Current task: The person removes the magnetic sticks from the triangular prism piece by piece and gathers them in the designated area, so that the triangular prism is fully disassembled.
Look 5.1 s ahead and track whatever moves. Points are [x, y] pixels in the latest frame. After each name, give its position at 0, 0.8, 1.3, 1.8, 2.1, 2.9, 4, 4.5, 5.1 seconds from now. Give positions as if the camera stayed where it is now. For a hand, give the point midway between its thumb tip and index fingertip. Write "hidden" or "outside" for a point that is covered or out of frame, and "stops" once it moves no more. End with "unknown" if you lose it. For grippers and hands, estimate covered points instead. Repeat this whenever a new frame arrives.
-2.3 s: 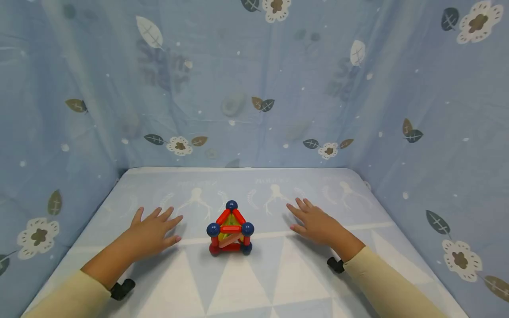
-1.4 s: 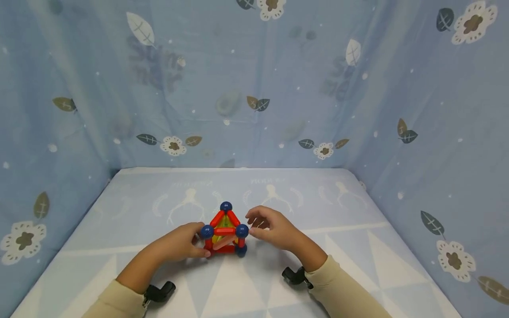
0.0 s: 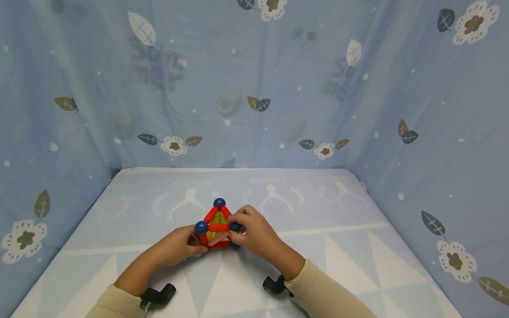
blue magnetic ball: [235, 227] [237, 228] [236, 228] [237, 225] [246, 216] [257, 202] [259, 208] stops
right hand: [226, 229] [226, 231] [225, 230] [226, 227] [234, 218] [250, 201] [257, 200] [221, 227] [212, 235]

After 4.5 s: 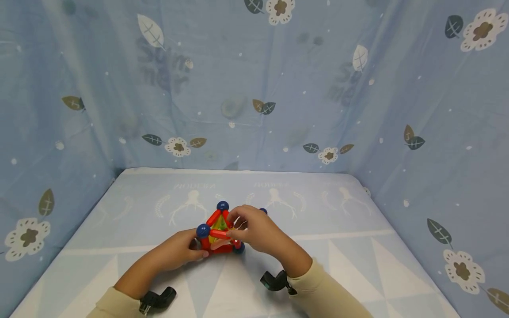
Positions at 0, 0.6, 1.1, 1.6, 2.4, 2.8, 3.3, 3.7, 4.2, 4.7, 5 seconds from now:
short red magnetic stick: [220, 234] [218, 234] [220, 227] [222, 231] [250, 204] [264, 201] [284, 201] [291, 207] stops
right hand: [225, 230] [215, 237] [219, 227] [221, 231] [249, 204] [263, 201] [283, 201] [290, 205] [292, 208] [277, 198] [238, 220]

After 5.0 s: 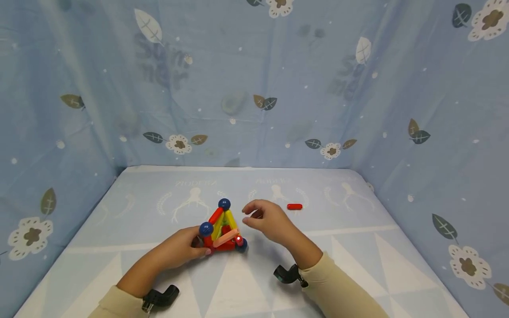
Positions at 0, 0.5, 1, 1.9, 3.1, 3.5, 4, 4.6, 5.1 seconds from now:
long peach magnetic stick: [226, 238] [226, 239] [226, 238] [230, 237] [233, 229] [245, 219] [261, 209] [286, 200] [306, 199]
right hand: [240, 217] [226, 241] [224, 240] [230, 240] [235, 227] [249, 218] [263, 208] [289, 199] [310, 196]

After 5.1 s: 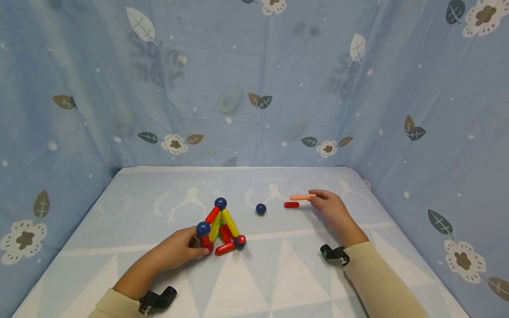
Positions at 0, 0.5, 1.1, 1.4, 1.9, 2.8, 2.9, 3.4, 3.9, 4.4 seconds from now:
long peach magnetic stick: [303, 197] [319, 198] [323, 202] stops
right hand: [307, 195] [323, 196] [329, 198] [330, 201] [331, 201] [263, 215] [256, 221] [237, 241] stops

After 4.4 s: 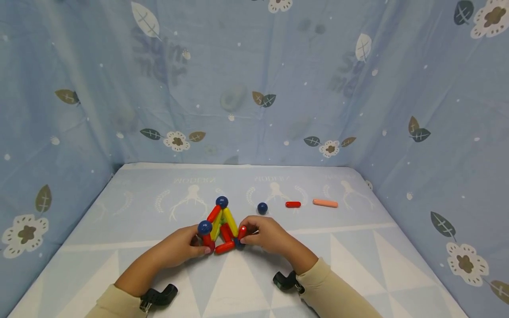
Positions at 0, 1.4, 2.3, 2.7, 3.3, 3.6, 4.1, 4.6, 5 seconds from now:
short red magnetic stick: [243, 232] [260, 223] [296, 212] stops
right hand: [237, 239] [257, 227] [294, 215] [297, 213] [298, 210] [299, 208] [275, 213] [232, 245] [226, 252]

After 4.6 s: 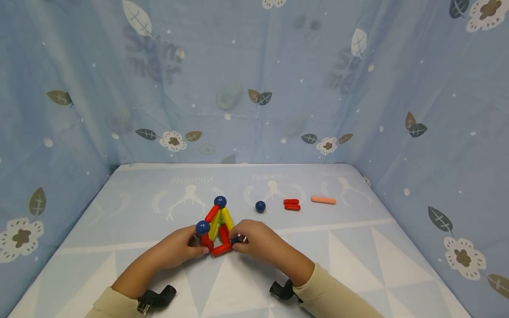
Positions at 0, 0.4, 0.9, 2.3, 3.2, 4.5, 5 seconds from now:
short red magnetic stick: [222, 249] [222, 250] [228, 257] [242, 237] [277, 219] [296, 213] [297, 212]
right hand: [229, 244] [224, 252] [225, 258] [241, 240] [275, 221] [296, 214] [301, 214]

